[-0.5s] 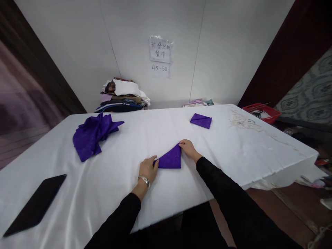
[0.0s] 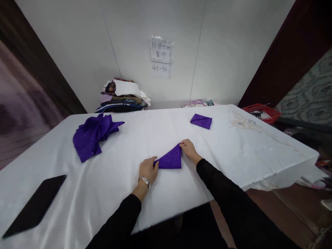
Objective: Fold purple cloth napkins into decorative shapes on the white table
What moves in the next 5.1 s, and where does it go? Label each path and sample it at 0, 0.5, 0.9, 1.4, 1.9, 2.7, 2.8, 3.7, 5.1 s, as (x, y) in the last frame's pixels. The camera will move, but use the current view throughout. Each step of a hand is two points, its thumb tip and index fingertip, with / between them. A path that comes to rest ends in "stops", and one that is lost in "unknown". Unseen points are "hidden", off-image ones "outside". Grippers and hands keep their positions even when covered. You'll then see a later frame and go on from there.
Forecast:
left hand: (157, 162)/(157, 157) (157, 162)/(158, 157) (157, 162)/(158, 157) (157, 162)/(158, 157) (158, 162)/(158, 157) (156, 161)/(157, 162) (156, 161)/(157, 162) (165, 163)/(172, 153) (178, 168)/(176, 155)

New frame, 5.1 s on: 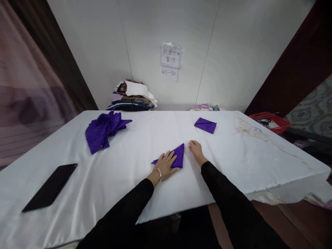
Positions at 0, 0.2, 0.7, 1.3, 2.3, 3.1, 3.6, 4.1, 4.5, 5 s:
left hand: (179, 168)/(178, 156) (179, 168)/(177, 156) (179, 168)/(177, 156) (180, 157)/(177, 156) (161, 163)/(160, 157) (154, 163)/(156, 158) (150, 163)/(152, 160) (150, 164)/(153, 165) (162, 171)/(166, 167) (168, 166)/(167, 162)

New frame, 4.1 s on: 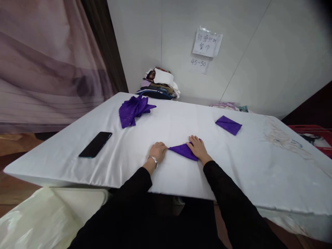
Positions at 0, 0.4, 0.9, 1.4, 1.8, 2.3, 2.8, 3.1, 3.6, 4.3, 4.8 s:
left hand: (166, 148)/(169, 150) (176, 156)/(180, 154) (182, 154)/(182, 150) (174, 150)/(172, 149) (174, 148)/(173, 150) (169, 147)/(169, 149) (189, 159)/(185, 147) (180, 158)/(176, 146) (193, 164)/(190, 150) (184, 157)/(188, 150) (173, 150)/(178, 146)

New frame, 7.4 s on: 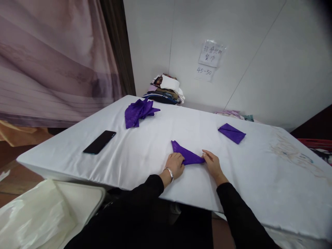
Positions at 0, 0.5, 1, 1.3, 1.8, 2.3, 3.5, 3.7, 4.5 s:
purple triangular folded napkin: (186, 155) (182, 159) (180, 158) (181, 158) (180, 160) (181, 161) (181, 161) (182, 162) (182, 158)
left hand: (182, 164)/(185, 161) (172, 164)/(177, 158) (166, 160)/(169, 157) (171, 163)/(174, 160) (173, 151)/(172, 144) (174, 145)/(175, 138) (174, 148)/(176, 138) (177, 148)/(178, 139) (180, 148)/(179, 141)
right hand: (204, 154)/(202, 151) (195, 163)/(193, 159) (194, 164)/(191, 161) (189, 152)/(186, 148) (182, 143)/(180, 140) (179, 143)/(176, 141) (178, 143)/(176, 139) (177, 143)/(176, 140) (198, 172)/(198, 174)

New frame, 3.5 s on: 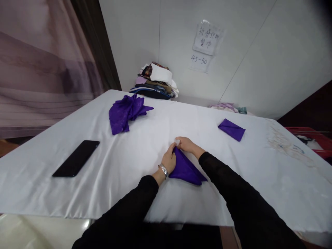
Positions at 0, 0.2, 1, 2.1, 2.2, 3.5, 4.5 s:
left hand: (174, 154)/(175, 143) (179, 155)/(178, 143) (181, 153)/(179, 145) (182, 152)/(179, 145) (182, 153)/(179, 145) (174, 154)/(178, 152) (170, 152)/(171, 153)
right hand: (178, 147)/(175, 142) (177, 147)/(176, 143) (206, 183)/(205, 185) (201, 172)/(201, 174) (203, 172)/(202, 174) (206, 176)/(204, 178) (207, 177)/(205, 178)

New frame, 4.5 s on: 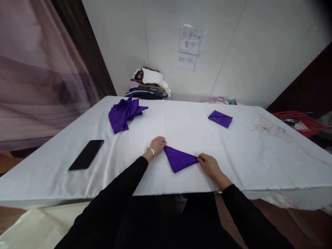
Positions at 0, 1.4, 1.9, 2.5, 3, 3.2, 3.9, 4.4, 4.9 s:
left hand: (166, 142)/(167, 143) (194, 154)/(194, 152) (195, 152)/(195, 155) stops

